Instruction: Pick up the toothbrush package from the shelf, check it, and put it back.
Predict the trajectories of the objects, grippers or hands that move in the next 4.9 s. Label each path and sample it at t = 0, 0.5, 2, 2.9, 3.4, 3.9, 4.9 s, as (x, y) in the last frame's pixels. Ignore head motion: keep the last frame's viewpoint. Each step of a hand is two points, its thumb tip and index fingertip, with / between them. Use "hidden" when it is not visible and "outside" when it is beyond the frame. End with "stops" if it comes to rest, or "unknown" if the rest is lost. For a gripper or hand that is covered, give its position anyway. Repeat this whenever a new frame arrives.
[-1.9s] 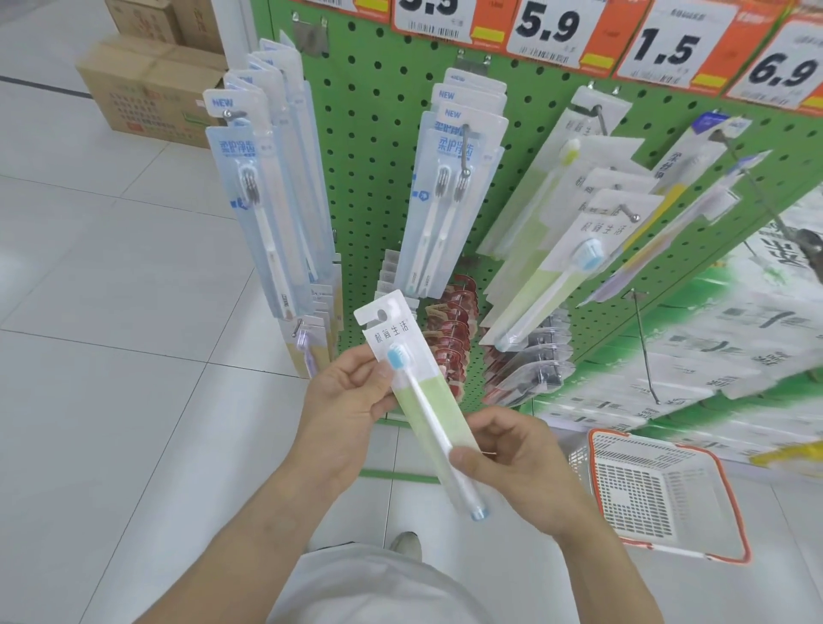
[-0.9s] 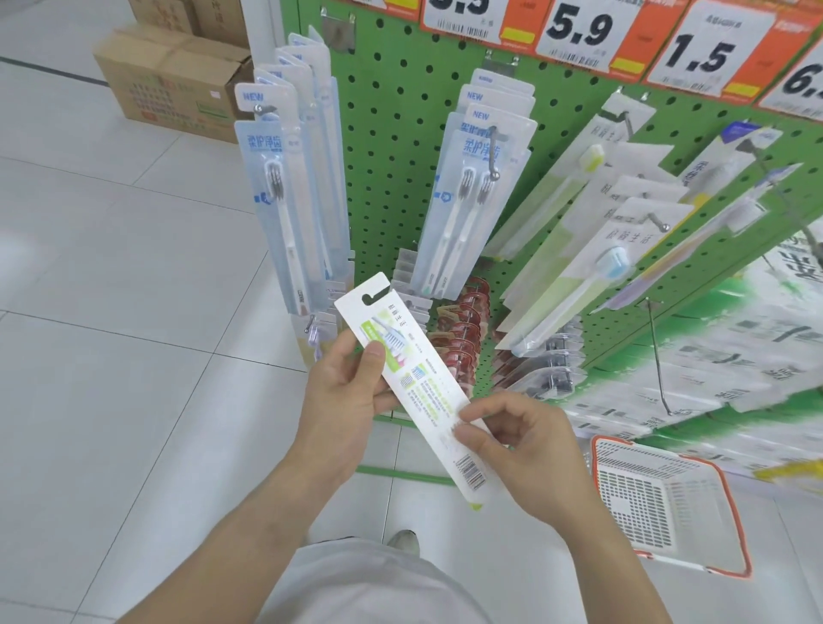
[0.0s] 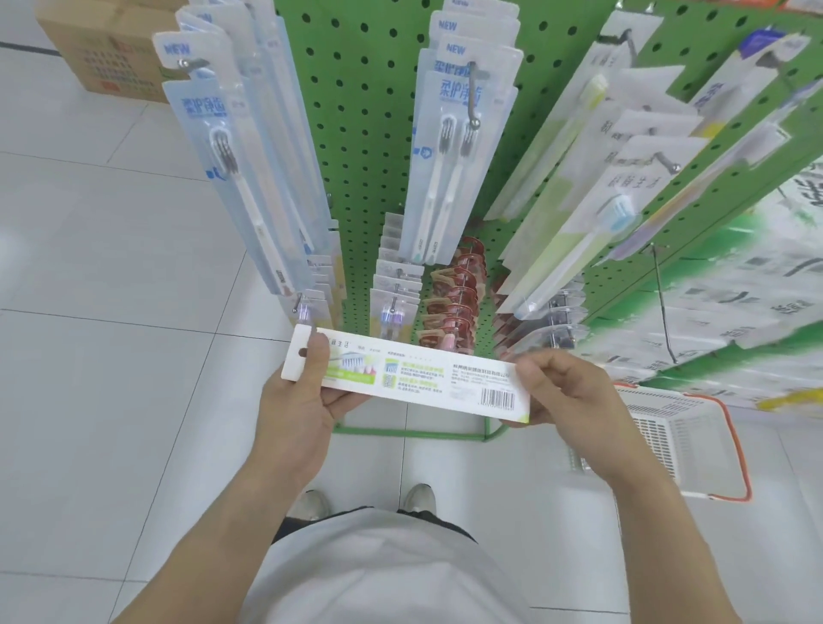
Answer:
blue-bristled toothbrush in white-green pack: (409, 374) (375, 379) (532, 401) (590, 296) (609, 255) (597, 239) (597, 239)
green-bristled toothbrush in white-green pack: (566, 126) (566, 126) (566, 126) (566, 126) (566, 126) (566, 126) (579, 94)
left hand: (326, 338)/(348, 343) (300, 346)/(321, 346) (579, 382)/(558, 335) (635, 261)/(631, 213) (679, 184)/(662, 62) (684, 166)/(703, 69) (677, 172)/(704, 74)
right hand: (518, 366)/(509, 372) (461, 396)/(473, 399) (528, 454)/(513, 427) (577, 352)/(564, 339) (586, 275)/(606, 324) (730, 126)/(715, 105) (647, 42)/(641, 30)

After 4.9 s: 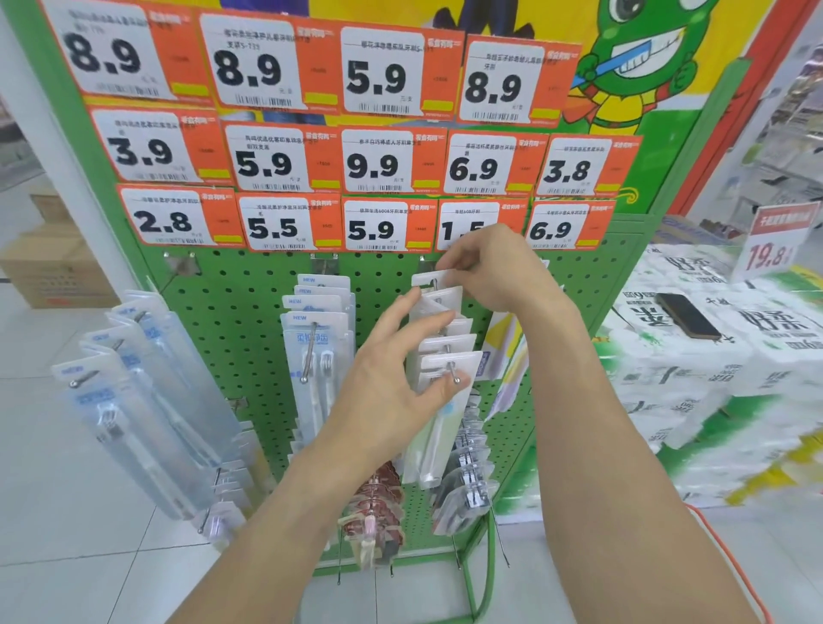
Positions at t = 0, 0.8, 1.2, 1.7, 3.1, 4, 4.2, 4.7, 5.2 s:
green-bristled toothbrush in white-green pack: (428, 296) (487, 318) (524, 399) (439, 605) (389, 591) (381, 563) (378, 578) (377, 570) (367, 580)
left hand: (469, 371)/(462, 311) (474, 383)/(454, 307) (471, 480)/(491, 480) (431, 561)/(432, 534) (373, 598)/(393, 609) (381, 617)/outside outside outside (353, 608)/(352, 591)
right hand: (446, 275)/(440, 269) (511, 268)/(497, 251) (581, 358)/(582, 342) (477, 500)/(479, 486) (378, 513)/(375, 499) (367, 525)/(361, 505) (362, 535)/(352, 516) (366, 534)/(357, 524) (352, 546)/(344, 540)

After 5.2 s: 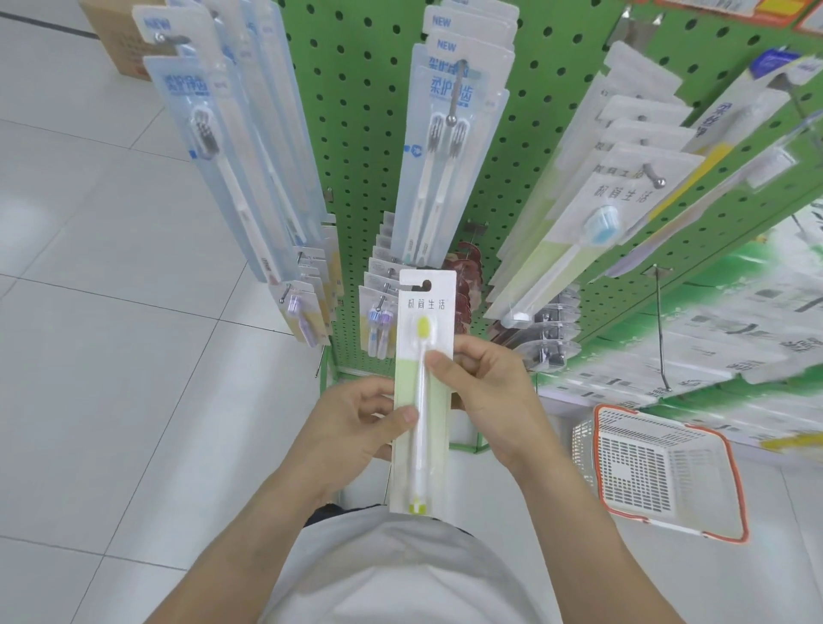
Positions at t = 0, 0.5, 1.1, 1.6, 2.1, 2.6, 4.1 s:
green-bristled toothbrush in white-green pack: (423, 392) (406, 397) (416, 411) (391, 376) (404, 364) (426, 359) (457, 361)
left hand: (419, 407)/(418, 393) (401, 363)/(398, 332) (360, 320)/(388, 324) (324, 321)/(336, 315) (363, 338)/(349, 321) (365, 325)/(379, 329) (449, 338)/(455, 320)
right hand: (428, 356)/(421, 349) (405, 393)/(400, 393) (415, 389)/(413, 394) (442, 397)/(432, 379) (510, 345)/(475, 375) (489, 381)/(492, 367) (457, 396)/(477, 440)

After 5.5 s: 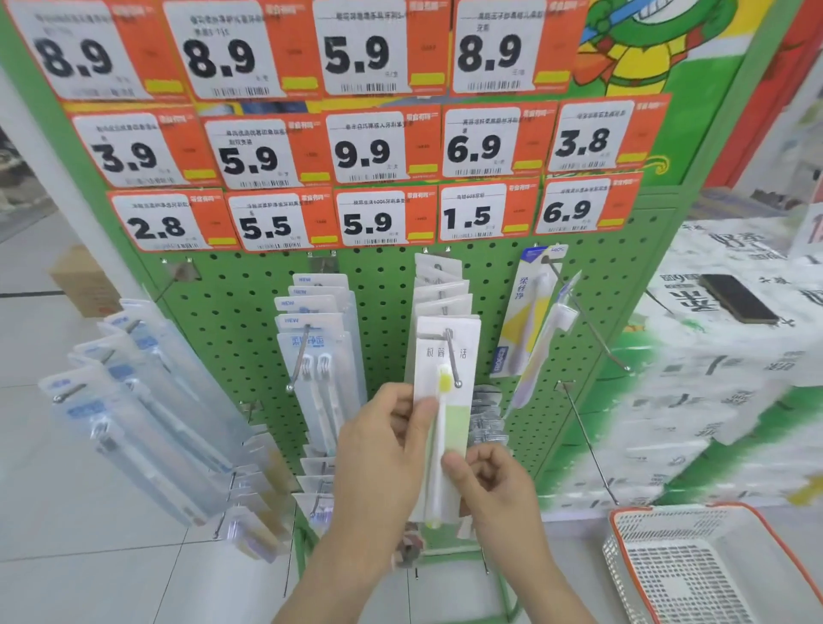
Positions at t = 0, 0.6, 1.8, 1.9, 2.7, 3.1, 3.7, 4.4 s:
green-bristled toothbrush in white-green pack: (442, 418) (442, 392) stops
purple toothbrush in white-yellow FROG pack: (545, 341) (545, 341) (555, 375) (563, 387) (627, 496) (475, 599) (456, 594) (497, 557)
left hand: (432, 395)/(428, 406) (427, 383)/(426, 375) (537, 389)/(548, 390) (545, 402)/(553, 402) (593, 528)/(607, 534) (469, 591)/(477, 566) outside outside
right hand: (447, 456)/(460, 466) (451, 427)/(453, 418) (571, 348)/(567, 340) (579, 357)/(575, 350) (670, 481)/(641, 461) (493, 504)/(483, 499) (465, 500)/(454, 493) (519, 477)/(503, 479)

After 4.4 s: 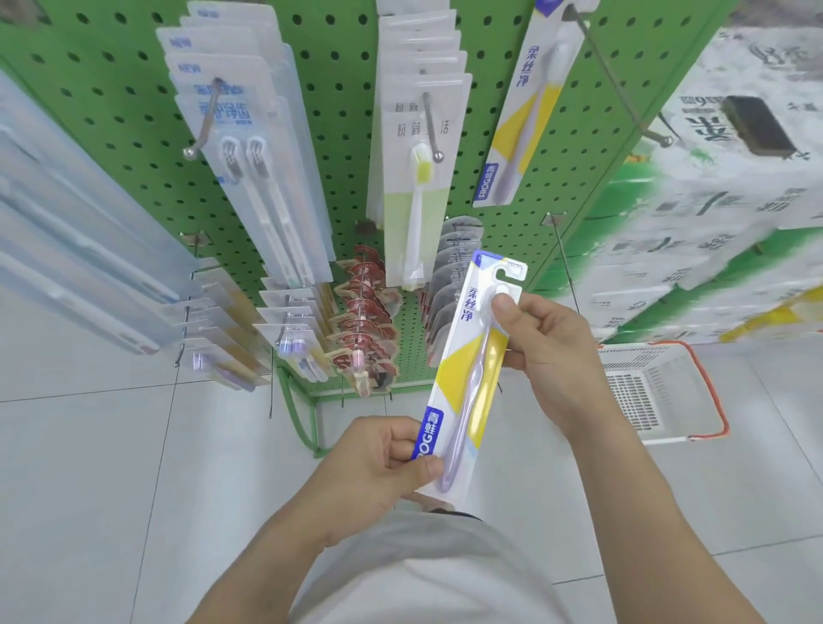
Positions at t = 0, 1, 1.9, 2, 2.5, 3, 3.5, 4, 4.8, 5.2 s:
purple toothbrush in white-yellow FROG pack: (468, 376) (434, 374) (421, 418) (421, 422) (423, 423) (370, 388) (375, 418) (389, 377) (496, 320) (590, 262)
left hand: (439, 460)/(450, 448) (436, 426)/(423, 396) (403, 413)/(427, 417) (387, 404)/(419, 407) (405, 420)/(418, 410) (353, 384)/(358, 380) (308, 366)/(331, 366) (331, 368)/(334, 358) (501, 332)/(462, 272) (591, 241)/(608, 227)
right hand: (499, 300)/(480, 305) (442, 348)/(443, 349) (424, 358)/(425, 347) (420, 360)/(425, 352) (437, 334)/(437, 350) (399, 468)/(387, 421) (438, 475)/(407, 429) (482, 362)/(474, 356) (510, 356)/(488, 357) (594, 316)/(560, 296)

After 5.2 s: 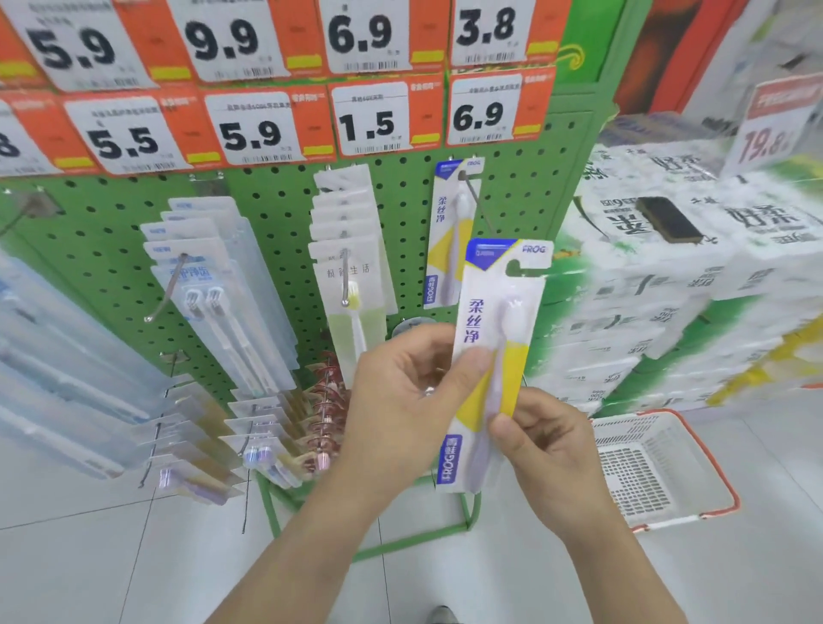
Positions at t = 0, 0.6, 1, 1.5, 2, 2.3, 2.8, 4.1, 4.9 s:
purple toothbrush in white-yellow FROG pack: (489, 367) (486, 371) (485, 333) (478, 303) (479, 301) (478, 298) (483, 302) stops
purple toothbrush in white-yellow FROG pack: (450, 234) (450, 234) (450, 234) (450, 234) (457, 223) (451, 231) (437, 251) (449, 456) (389, 528)
left hand: (482, 351)/(491, 340) (485, 348)/(489, 341) (482, 320)/(488, 318) (471, 296)/(480, 287) (472, 291)/(480, 285) (474, 290)/(477, 284) (428, 305)/(439, 263) (432, 429)/(432, 417) (321, 482)/(336, 472)
right hand: (495, 414)/(476, 394) (498, 412)/(480, 397) (496, 359)/(485, 350) (507, 169)/(498, 150) (481, 163)/(469, 161) (466, 170)/(456, 169) (456, 182)/(455, 182) (468, 428)/(467, 416) (377, 509)/(382, 526)

